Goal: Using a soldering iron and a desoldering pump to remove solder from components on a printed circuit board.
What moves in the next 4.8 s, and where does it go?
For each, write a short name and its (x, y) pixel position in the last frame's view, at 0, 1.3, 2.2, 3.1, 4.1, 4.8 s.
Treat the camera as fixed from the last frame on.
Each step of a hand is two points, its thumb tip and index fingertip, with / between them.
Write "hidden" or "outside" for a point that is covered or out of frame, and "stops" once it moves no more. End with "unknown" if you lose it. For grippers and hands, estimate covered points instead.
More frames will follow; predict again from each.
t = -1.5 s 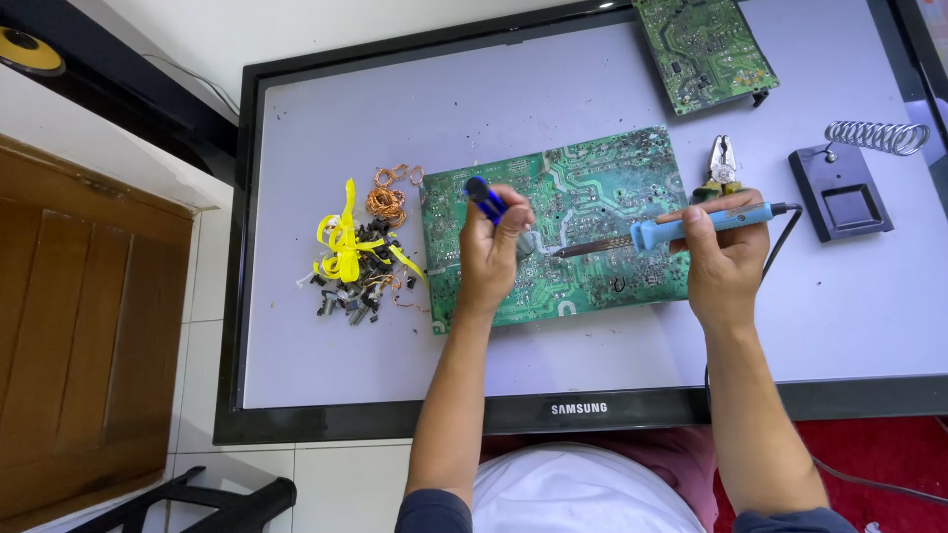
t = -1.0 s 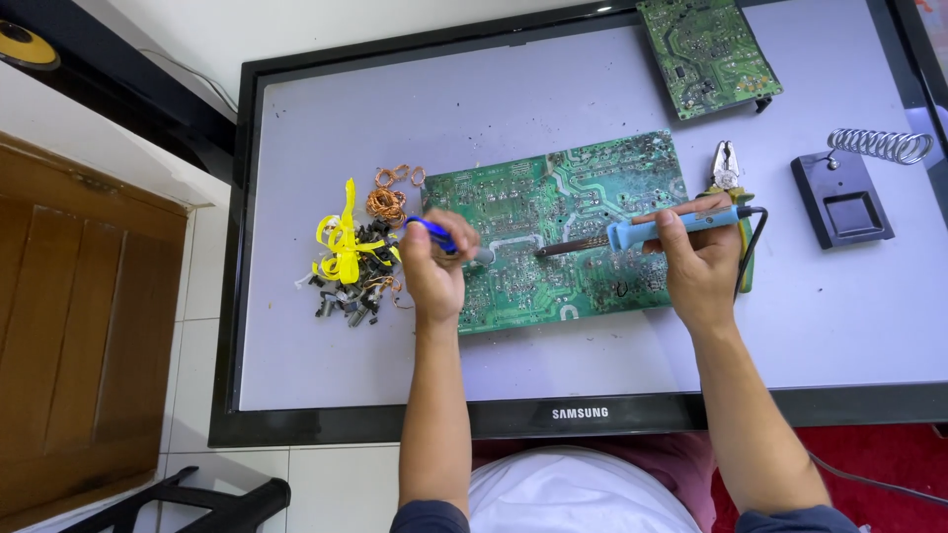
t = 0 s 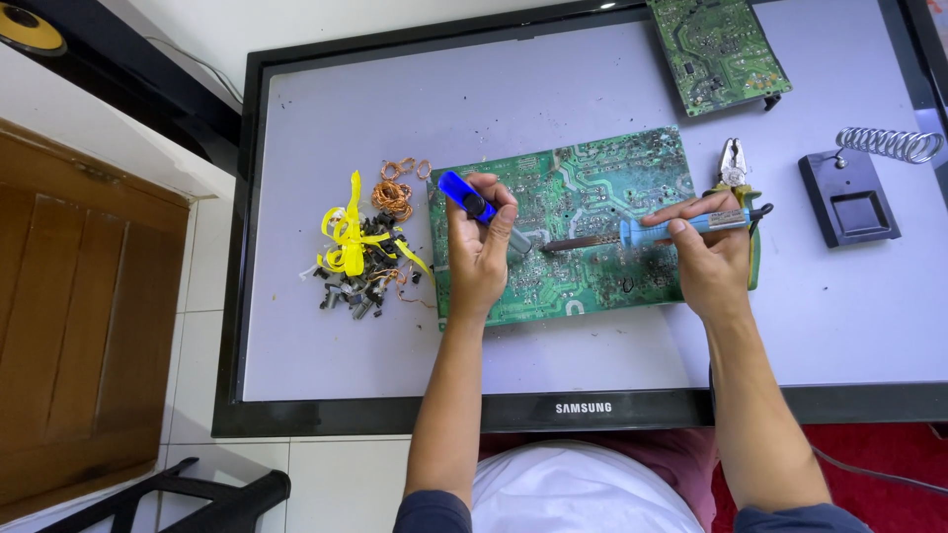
light blue soldering iron: (652, 231) (658, 230) (661, 231) (653, 228) (649, 219) (633, 204)
blue and grey desoldering pump: (484, 212) (462, 221) (458, 235) (458, 225) (452, 231) (451, 230)
left hand: (508, 204)/(493, 181) (476, 212)/(477, 204) (433, 221)/(479, 245) (458, 221)/(483, 217) (450, 226)/(473, 223) (446, 226)/(471, 221)
right hand: (674, 213)/(687, 214) (686, 207)/(699, 209) (700, 207)/(709, 212) (690, 202)/(697, 208) (678, 188)/(693, 195) (654, 170)/(666, 173)

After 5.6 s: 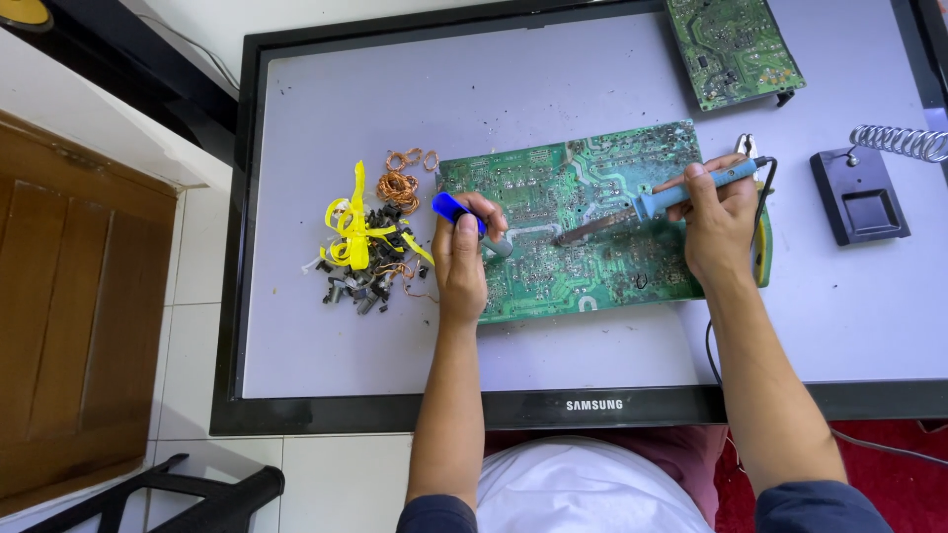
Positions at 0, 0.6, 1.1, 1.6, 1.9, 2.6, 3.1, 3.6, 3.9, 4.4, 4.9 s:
light blue soldering iron: (665, 198) (667, 198) (663, 203) (667, 220) (684, 243) (667, 212) (664, 207) (659, 204) (638, 199) (597, 220) (683, 195)
right hand: (694, 164)/(702, 169) (693, 163)/(704, 168) (693, 170)/(706, 175) (698, 205)/(711, 199) (717, 238)/(728, 226) (701, 183)/(711, 188) (697, 176)/(707, 182) (681, 177)/(697, 179) (626, 187)/(636, 184) (572, 233)/(582, 218) (717, 157)/(725, 177)

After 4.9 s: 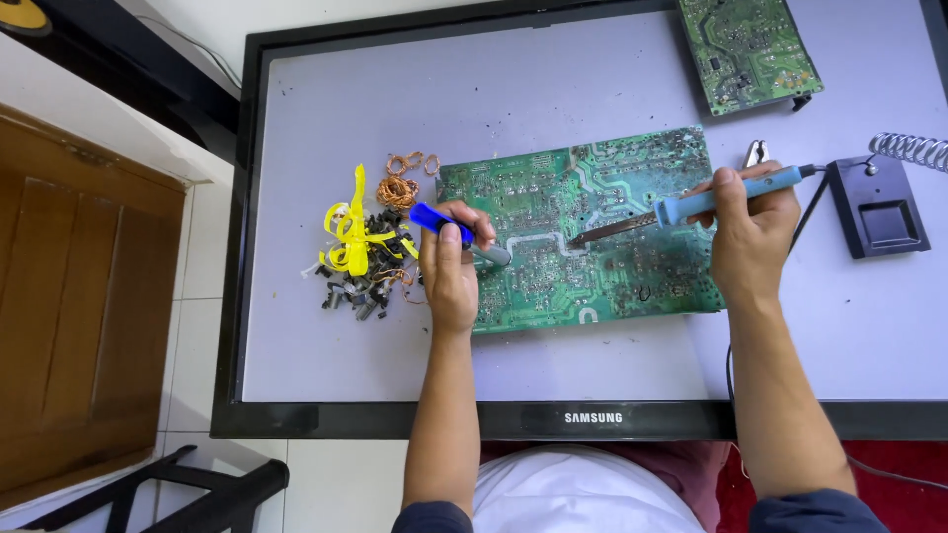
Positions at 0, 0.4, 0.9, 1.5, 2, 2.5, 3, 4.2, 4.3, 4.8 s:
light blue soldering iron: (690, 206) (670, 214) (671, 217) (673, 217) (656, 231) (620, 266) (667, 230) (679, 219) (675, 220) (666, 221)
blue and grey desoldering pump: (461, 234) (463, 233) (463, 234) (462, 233) (463, 232) (460, 230) (505, 220) (472, 244) (480, 244) (489, 223)
left hand: (452, 227)/(473, 224) (456, 228)/(477, 225) (455, 229)/(476, 225) (456, 230)/(478, 226) (458, 229)/(479, 224) (472, 225)/(478, 213) (536, 214)/(525, 203) (435, 234)/(496, 252) (452, 230)/(505, 254) (493, 223)/(521, 222)
right hand: (726, 168)/(735, 188) (701, 179)/(705, 197) (703, 182)/(707, 199) (707, 181)/(714, 195) (671, 216)/(680, 215) (608, 265)/(624, 266) (686, 214)/(684, 218) (707, 196)/(710, 201) (705, 196)/(708, 199) (689, 196)/(699, 198)

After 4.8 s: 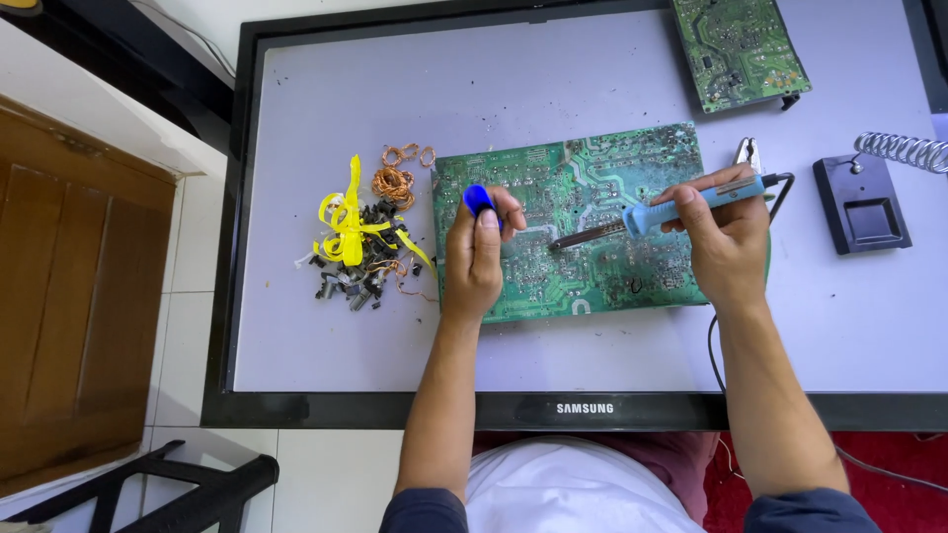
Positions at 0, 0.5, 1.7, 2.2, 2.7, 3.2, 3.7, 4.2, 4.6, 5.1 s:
light blue soldering iron: (659, 213) (652, 217) (659, 217) (663, 217) (657, 214) (616, 215) (603, 241) (673, 242) (679, 232) (658, 221)
blue and grey desoldering pump: (486, 212) (476, 216) (469, 222) (468, 223) (466, 222) (464, 222) (458, 220) (496, 212) (518, 221) (464, 223)
left hand: (490, 212)/(518, 211) (473, 212)/(492, 198) (463, 216)/(487, 211) (462, 218)/(487, 212) (461, 216)/(485, 212) (453, 215)/(478, 208) (451, 215)/(469, 203) (527, 216)/(517, 197) (546, 223)/(541, 215) (446, 223)/(483, 215)
right hand: (682, 189)/(692, 191) (677, 191)/(683, 197) (688, 191)/(697, 197) (690, 190)/(700, 193) (674, 191)/(693, 195) (597, 210)/(607, 199) (595, 248)/(592, 239) (688, 247)/(696, 235) (703, 217)/(711, 214) (682, 205)/(693, 207)

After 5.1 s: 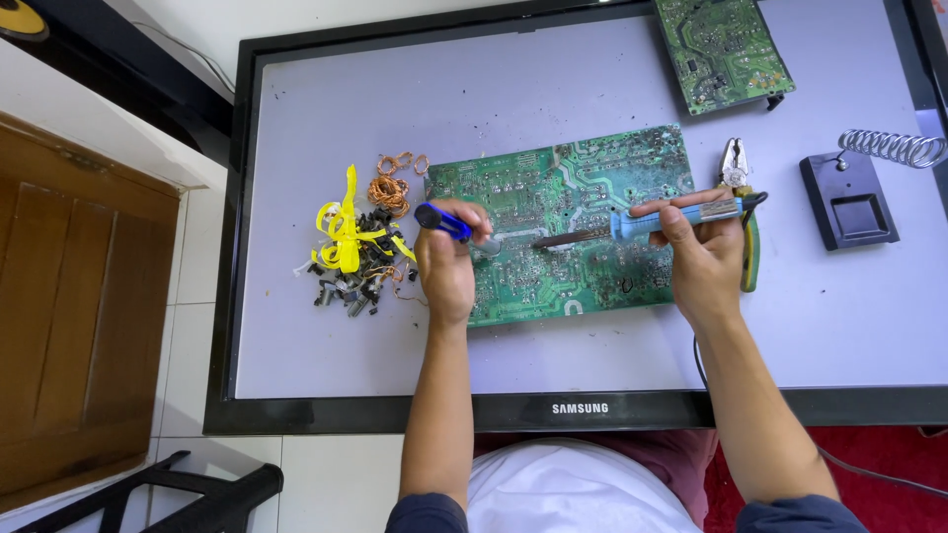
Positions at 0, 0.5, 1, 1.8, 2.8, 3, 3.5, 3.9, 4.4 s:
light blue soldering iron: (644, 222) (645, 225) (665, 230) (654, 226) (657, 215) (645, 218) (655, 216) (654, 217) (634, 214)
blue and grey desoldering pump: (455, 228) (466, 233) (476, 238) (442, 224) stops
left hand: (437, 228)/(473, 220) (446, 227)/(493, 245) (475, 233)/(506, 252) (430, 224)/(452, 214) (458, 215)/(444, 203) stops
right hand: (667, 206)/(678, 207) (670, 207)/(682, 207) (686, 209)/(698, 211) (680, 209)/(687, 211) (681, 191)/(691, 198) (661, 199)/(676, 202) (676, 194)/(690, 197) (674, 196)/(690, 199) (643, 208)/(652, 195)

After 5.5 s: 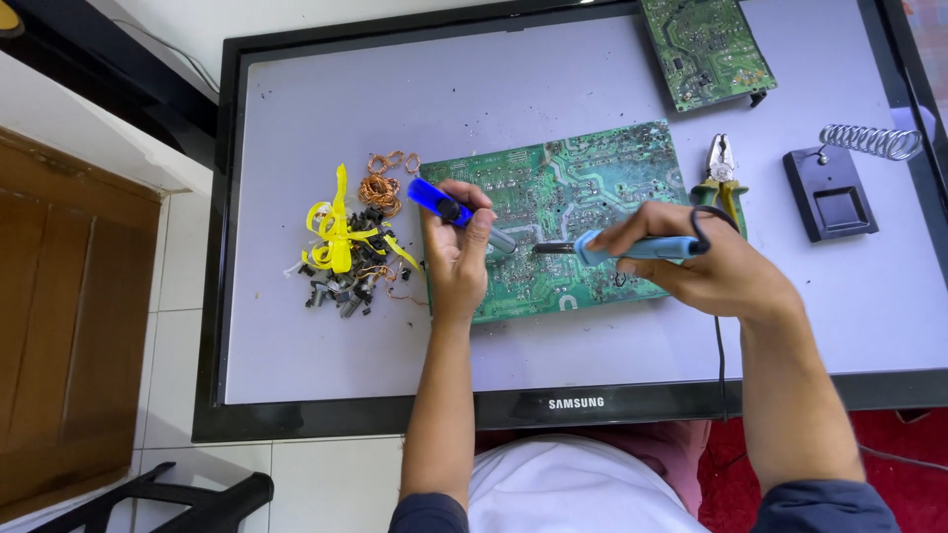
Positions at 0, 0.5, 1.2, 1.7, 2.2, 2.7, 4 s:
light blue soldering iron: (613, 247) (662, 245) (647, 225) (647, 224) (642, 223) (645, 222) (607, 216)
blue and grey desoldering pump: (459, 215) (494, 211) (442, 222) (462, 229) (460, 211) (435, 218) (435, 214)
left hand: (485, 212)/(471, 193) (521, 214)/(511, 194) (431, 218)/(458, 210) (453, 220)/(490, 244) (466, 212)/(486, 212) (422, 219)/(448, 208) (452, 213)/(451, 202)
right hand: (619, 267)/(612, 257) (678, 246)/(685, 235) (660, 214)/(672, 209) (664, 208)/(691, 201) (661, 210)/(693, 202) (664, 210)/(694, 202) (603, 221)/(632, 198)

